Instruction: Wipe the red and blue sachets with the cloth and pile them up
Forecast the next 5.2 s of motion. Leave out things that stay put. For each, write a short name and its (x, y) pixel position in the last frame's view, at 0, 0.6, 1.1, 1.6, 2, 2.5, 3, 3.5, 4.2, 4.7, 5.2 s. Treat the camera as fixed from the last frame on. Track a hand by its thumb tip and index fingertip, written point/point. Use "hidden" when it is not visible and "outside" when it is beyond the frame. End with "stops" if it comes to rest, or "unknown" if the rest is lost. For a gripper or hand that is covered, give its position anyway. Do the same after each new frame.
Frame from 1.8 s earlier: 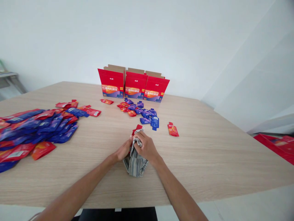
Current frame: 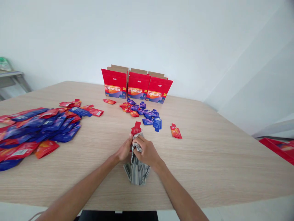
grey striped cloth: (137, 165) (138, 168) (138, 166) (137, 158) (136, 161) (137, 167) (137, 170) (136, 165) (137, 170) (138, 174) (139, 172)
red sachet: (136, 132) (134, 132) (137, 133) (132, 137) (142, 132) (136, 131) (133, 132) (138, 131) (137, 131) hidden hidden
left hand: (134, 133)/(142, 137) (131, 132)/(142, 135) (135, 134)/(144, 140) (135, 133)/(135, 132) (140, 136)/(144, 138) (135, 132)/(140, 134) (130, 129)/(138, 130) (136, 133)/(140, 137) (134, 132)/(140, 134) unknown
right hand: (136, 147)/(133, 147) (135, 150)/(132, 150) (137, 148)/(135, 148) (143, 142)/(141, 143) (137, 143)/(135, 143) (135, 147)/(132, 146) (135, 149)/(131, 149) (136, 147)/(134, 147) (134, 150)/(131, 149) (132, 155)/(127, 153) (132, 154)/(128, 152)

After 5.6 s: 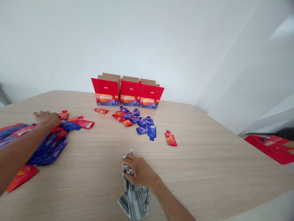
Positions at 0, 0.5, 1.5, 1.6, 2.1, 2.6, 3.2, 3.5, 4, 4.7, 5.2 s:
grey striped cloth: (135, 193) (134, 193) (134, 193) (133, 193) (135, 189) (132, 183) (135, 175) (135, 195) (135, 190) (136, 196) (135, 183)
red sachet: (120, 119) (120, 119) (125, 128) (125, 128) (117, 127) (138, 144) (134, 154) (130, 149) (131, 148) (128, 147) (132, 151)
left hand: (58, 120)/(53, 119) (127, 127)/(130, 123) (128, 131)/(127, 126) (129, 130)/(127, 125) (120, 133)/(119, 129) (129, 153)/(131, 151) (135, 154)/(139, 153) (128, 150)/(130, 155) (128, 149)/(132, 153) (125, 147)/(130, 154) (129, 150)/(133, 150)
right hand: (126, 172)/(122, 170) (123, 175)/(121, 170) (122, 173)/(120, 168) (122, 172)/(120, 168) (126, 168)/(122, 163) (130, 163)/(126, 162) (138, 152)/(136, 153) (126, 172)/(122, 172) (128, 168)/(124, 167) (127, 173)/(122, 173) (133, 161)/(131, 162)

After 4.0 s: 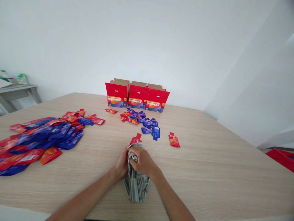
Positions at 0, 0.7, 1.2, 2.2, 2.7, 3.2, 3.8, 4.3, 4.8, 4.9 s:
grey striped cloth: (136, 178) (137, 183) (136, 172) (135, 168) (135, 182) (136, 181) (134, 180) (133, 177) (132, 176) (133, 170)
red sachet: (136, 142) (133, 141) (135, 144) (134, 147) (131, 142) (133, 142) (140, 144) (130, 147) (133, 142) (136, 142)
left hand: (132, 144)/(135, 147) (130, 142)/(134, 148) (133, 144)/(137, 145) (133, 143)/(137, 143) (128, 140)/(133, 143) (130, 142)/(134, 145) (135, 148)/(139, 147) (134, 144)/(136, 139) (133, 143)/(143, 143) (136, 145)/(146, 149)
right hand: (132, 159)/(129, 158) (130, 163)/(126, 162) (136, 153)/(134, 153) (138, 150)/(137, 150) (132, 161)/(128, 160) (132, 160)/(129, 160) (134, 159)/(131, 160) (139, 156)/(139, 158) (134, 155)/(133, 156) (138, 150)/(138, 152)

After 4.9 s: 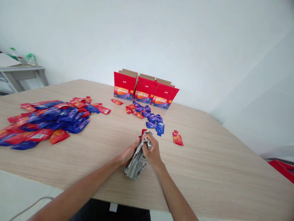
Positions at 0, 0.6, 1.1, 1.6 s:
grey striped cloth: (137, 160) (135, 167) (136, 174) (136, 167)
red sachet: (143, 134) (140, 133) (135, 134) (139, 133)
left hand: (141, 137)/(150, 142) (136, 134)/(146, 134) (132, 130)/(142, 130) (137, 134)/(147, 136)
right hand: (144, 142)/(143, 144) (139, 147)/(138, 148) (135, 153)/(133, 153) (139, 147)/(137, 148)

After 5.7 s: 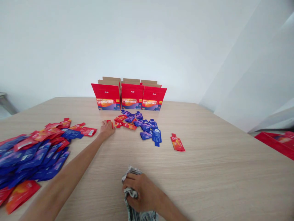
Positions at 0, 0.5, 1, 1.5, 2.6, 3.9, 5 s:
grey striped cloth: (138, 201) (136, 199) (140, 191) (139, 216) (137, 205) (139, 194) (140, 214)
red sachet: (109, 124) (121, 137) (127, 144) (135, 153) (134, 157) (139, 158) hidden
left hand: (114, 127)/(111, 125) (119, 142)/(119, 134) unknown
right hand: (128, 198)/(124, 196) (137, 174)/(133, 176) (143, 166)/(141, 168) (133, 182)/(130, 183) (146, 174)/(146, 178) (140, 166)/(138, 168) (134, 180)/(130, 183)

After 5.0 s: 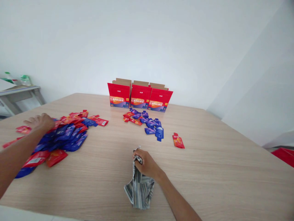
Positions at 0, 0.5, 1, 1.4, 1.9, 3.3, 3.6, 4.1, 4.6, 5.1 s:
grey striped cloth: (140, 185) (143, 190) (142, 186) (142, 188) (141, 187) (143, 166) (142, 179) (143, 167) (144, 166) (142, 172)
red sachet: (136, 122) (136, 122) (136, 122) (139, 124) (138, 125) (150, 139) (138, 139) (146, 145) (145, 143) (144, 141)
right hand: (137, 161)/(134, 162) (133, 168)/(129, 166) (130, 170)/(129, 166) (130, 170)/(128, 166) (131, 170)/(129, 166) (147, 147)/(144, 147) (138, 157)/(135, 157) (147, 148)/(145, 149) (149, 147)/(147, 148) (142, 153)/(140, 152)

